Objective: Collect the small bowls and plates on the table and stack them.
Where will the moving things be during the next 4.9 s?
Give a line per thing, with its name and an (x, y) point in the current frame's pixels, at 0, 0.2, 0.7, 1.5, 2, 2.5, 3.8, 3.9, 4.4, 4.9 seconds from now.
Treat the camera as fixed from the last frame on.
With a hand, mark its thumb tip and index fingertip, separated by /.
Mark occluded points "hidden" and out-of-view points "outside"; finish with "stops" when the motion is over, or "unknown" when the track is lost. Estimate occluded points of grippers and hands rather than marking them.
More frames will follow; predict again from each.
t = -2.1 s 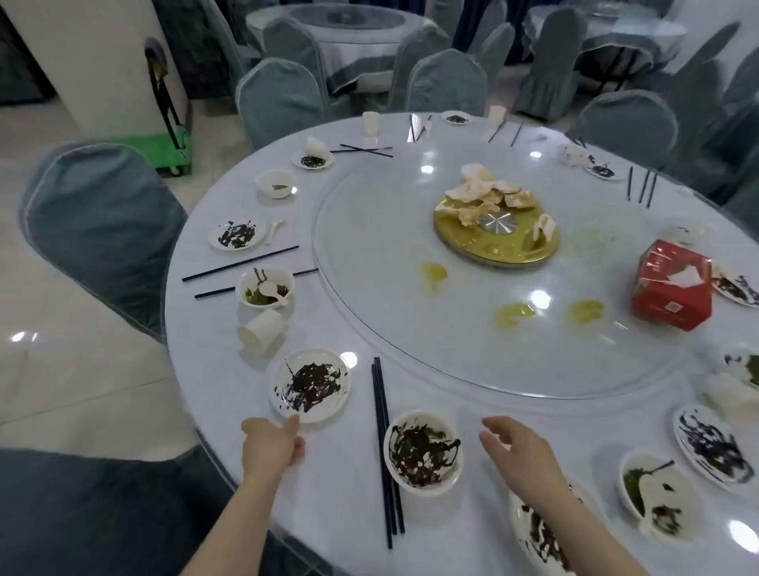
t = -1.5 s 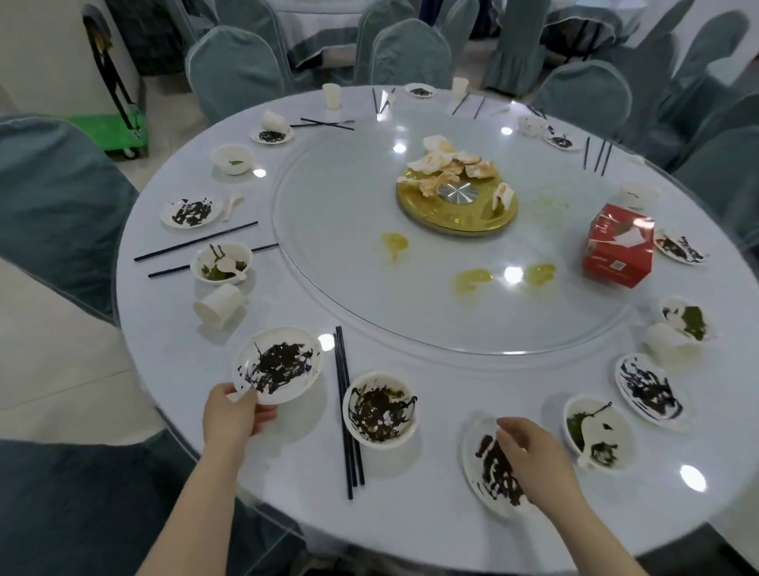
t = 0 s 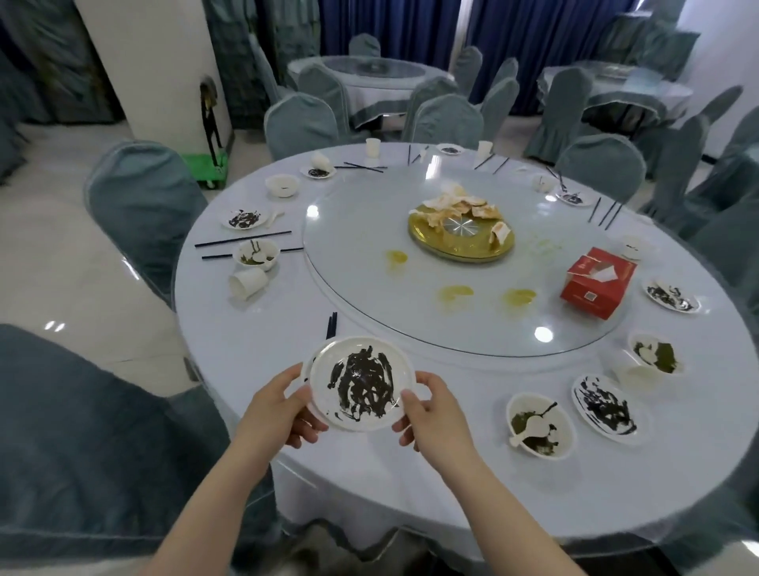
small white sauce-stained plate: (363, 382) (325, 378) outside outside outside outside (133, 120) (131, 113) (119, 94) hidden
small white sauce-stained plate: (244, 219) (244, 219) (244, 219) (244, 219) (244, 219) (244, 219) (211, 172) (200, 153) (158, 120) (190, 102)
left hand: (305, 387)/(310, 362) (270, 381)/(278, 360) outside outside outside outside (129, 126)/(140, 120) (127, 120)/(139, 114) (122, 102)/(133, 96) (167, 87)/(176, 85)
right hand: (404, 393)/(405, 379) (364, 397)/(362, 371) (70, 386)/(88, 344) outside outside (76, 223)/(83, 221) (195, 173)/(195, 174) (181, 153)/(182, 155) (142, 117)/(143, 118) (185, 101)/(189, 97)

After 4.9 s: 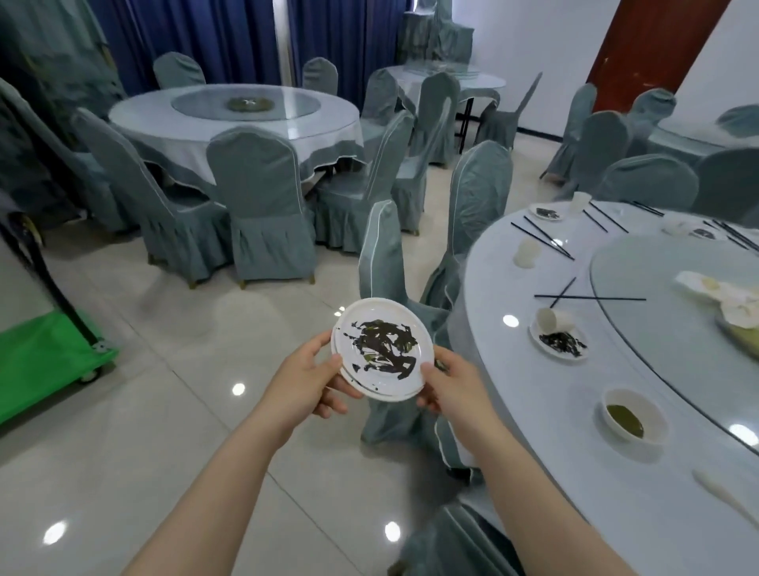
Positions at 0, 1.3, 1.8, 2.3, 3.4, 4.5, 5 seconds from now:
small white sauce-stained plate: (382, 348) (467, 257) (497, 265) (513, 267) (448, 246) hidden hidden
small white sauce-stained plate: (560, 341) (560, 341) (557, 335) (580, 327) (476, 253) (377, 174) (417, 143)
left hand: (338, 352)/(344, 330) (443, 243)/(450, 231) (480, 250)/(486, 242) (492, 250)/(499, 242) (433, 235)/(443, 228) (354, 170)/(361, 164) (399, 140)/(406, 135)
right hand: (423, 367)/(411, 348) (548, 347)/(550, 350) (564, 352)/(566, 358) (591, 328)/(602, 328) (493, 265)/(500, 266) (389, 175)/(393, 173) (432, 146)/(430, 143)

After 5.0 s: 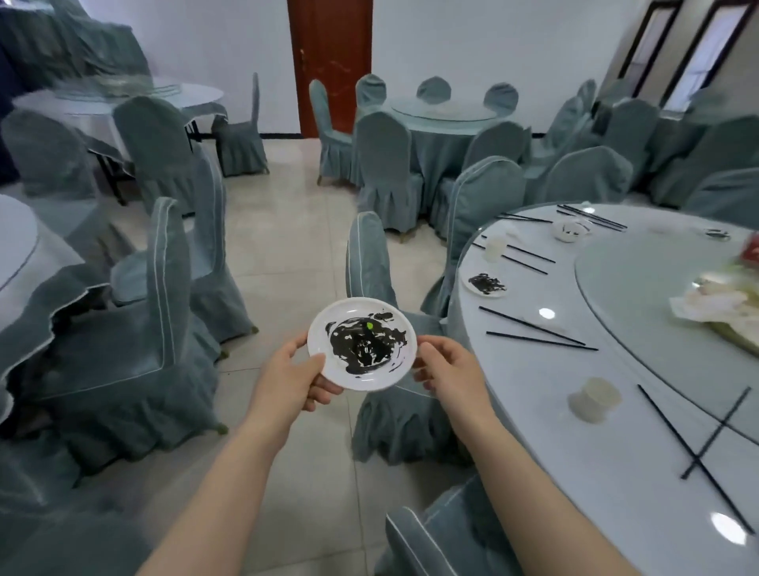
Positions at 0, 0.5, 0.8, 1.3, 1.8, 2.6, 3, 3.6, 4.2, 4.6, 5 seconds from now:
small white sauce-stained plate: (362, 343) (363, 272) (384, 257) (426, 232) (427, 224) (384, 195) (353, 175) hidden hidden hidden hidden
small white sauce-stained plate: (485, 284) (485, 284) (485, 284) (485, 284) (487, 284) (415, 213) (375, 185) (371, 156) (407, 143) (451, 145) (497, 140)
left hand: (318, 361)/(321, 336) (329, 274)/(337, 257) (354, 256)/(363, 242) (403, 228)/(408, 220) (407, 222)/(409, 213) (373, 197)/(382, 192) (344, 177)/(352, 172) (351, 145)/(356, 141) (393, 135)/(398, 132) (437, 135)/(444, 133) (485, 132)/(491, 128)
right hand: (420, 348)/(410, 343) (422, 304)/(414, 302) (442, 294)/(437, 293) (491, 281)/(502, 290) (492, 291)/(496, 295) (415, 223)/(419, 213) (378, 187)/(378, 183) (376, 159)/(377, 157) (409, 143)/(414, 141) (462, 147)/(463, 146) (508, 159)/(509, 159)

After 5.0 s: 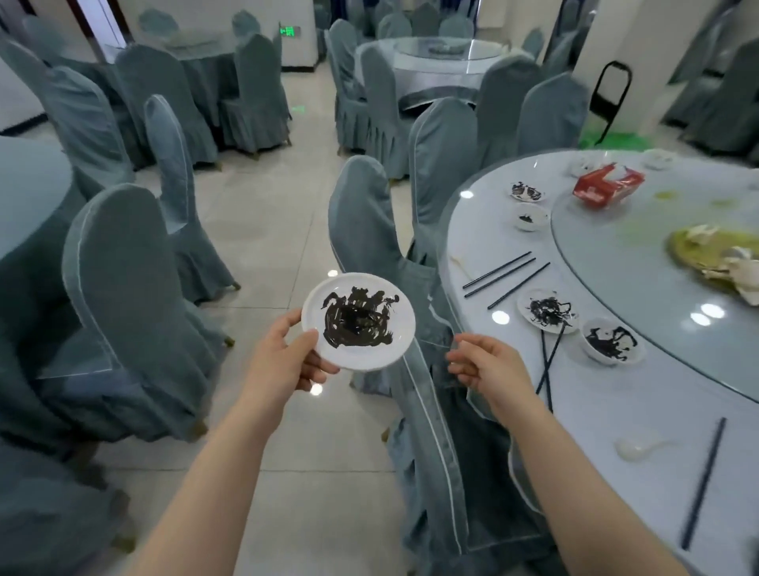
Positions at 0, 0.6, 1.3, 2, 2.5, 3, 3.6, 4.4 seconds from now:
small white sauce-stained plate: (358, 321) (412, 210) (427, 196) (386, 155) (320, 129) hidden hidden hidden
small white sauce-stained plate: (549, 311) (549, 311) (553, 308) (441, 175) (350, 148) (321, 124) (356, 95) (443, 95)
left hand: (313, 335)/(320, 313) (384, 214)/(393, 202) (402, 197)/(410, 188) (370, 161)/(378, 153) (312, 137)/(319, 130) (300, 111)/(304, 109) (338, 89)/(342, 82) (428, 80)/(435, 76)
right hand: (459, 345)/(453, 339) (500, 308)/(497, 312) (532, 315)/(522, 312) (431, 186)/(425, 187) (350, 145)/(350, 153) (326, 128)/(332, 128) (377, 112)/(374, 114) (447, 149)/(446, 150)

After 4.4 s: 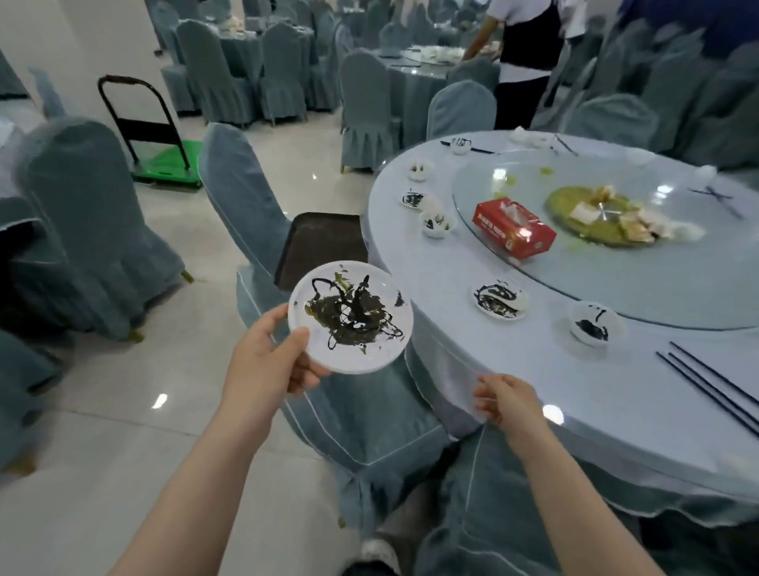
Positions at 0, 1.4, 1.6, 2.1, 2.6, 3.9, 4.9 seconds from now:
small white sauce-stained plate: (351, 316) (339, 233) (323, 234) (270, 240) (148, 247) hidden hidden
small white sauce-stained plate: (499, 299) (455, 306) (440, 299) (342, 233) (209, 243) (239, 160) (347, 150)
left hand: (301, 328)/(301, 304) (304, 239)/(308, 225) (288, 242)/(292, 225) (233, 247)/(238, 234) (121, 254)/(125, 238) (207, 149)/(211, 141) (325, 134)/(332, 132)
right hand: (483, 378)/(477, 381) (470, 323)/(470, 318) (453, 317)/(451, 314) (363, 249)/(358, 255) (224, 251)/(213, 250) (252, 153)/(248, 151) (389, 194)/(388, 199)

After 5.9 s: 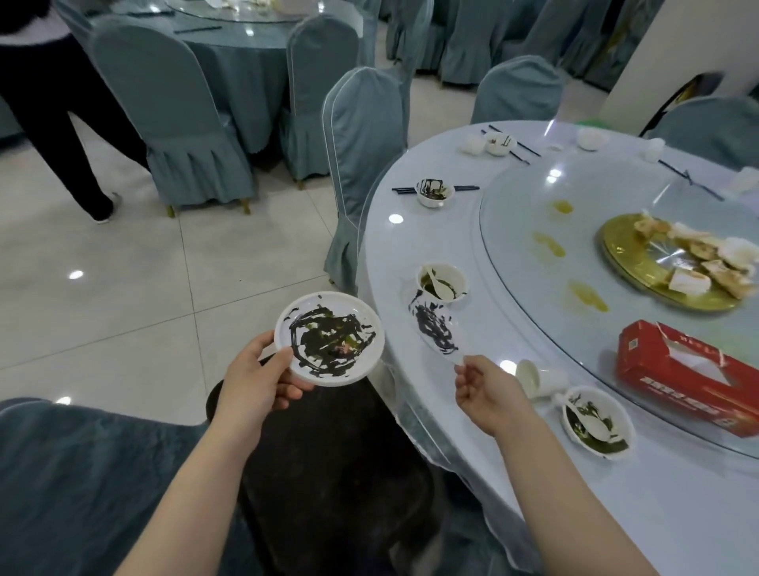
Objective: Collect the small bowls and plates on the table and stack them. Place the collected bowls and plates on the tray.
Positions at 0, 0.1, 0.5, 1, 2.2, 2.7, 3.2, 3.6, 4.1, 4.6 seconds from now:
small white sauce-stained plate: (330, 338) (328, 345) (302, 370) hidden hidden hidden hidden hidden hidden hidden
small white sauce-stained plate: (434, 323) (413, 325) (325, 356) (320, 350) (402, 342) (438, 364) (472, 377) (481, 381) stops
small white bowl with green sauce and spoon: (596, 423) (596, 423) (596, 423) (596, 423) (596, 423) (596, 423) (596, 423) (598, 413) (596, 411) (556, 375)
left hand: (286, 349)/(285, 330) (282, 355)/(282, 335) (261, 372)/(264, 350) (267, 358)/(272, 341) (359, 348)/(359, 328) (345, 369)/(344, 353) (381, 367)/(385, 354) (436, 367)/(444, 356) (432, 356)/(440, 347) (466, 383)/(472, 372)
right hand: (459, 362)/(460, 367) (445, 357)/(447, 362) (376, 368)/(363, 367) (354, 363)/(354, 350) (438, 354)/(429, 346) (464, 384)/(464, 376) (501, 398)/(494, 400) (579, 400)/(573, 403) (589, 421)/(574, 410) (572, 399)/(559, 385)

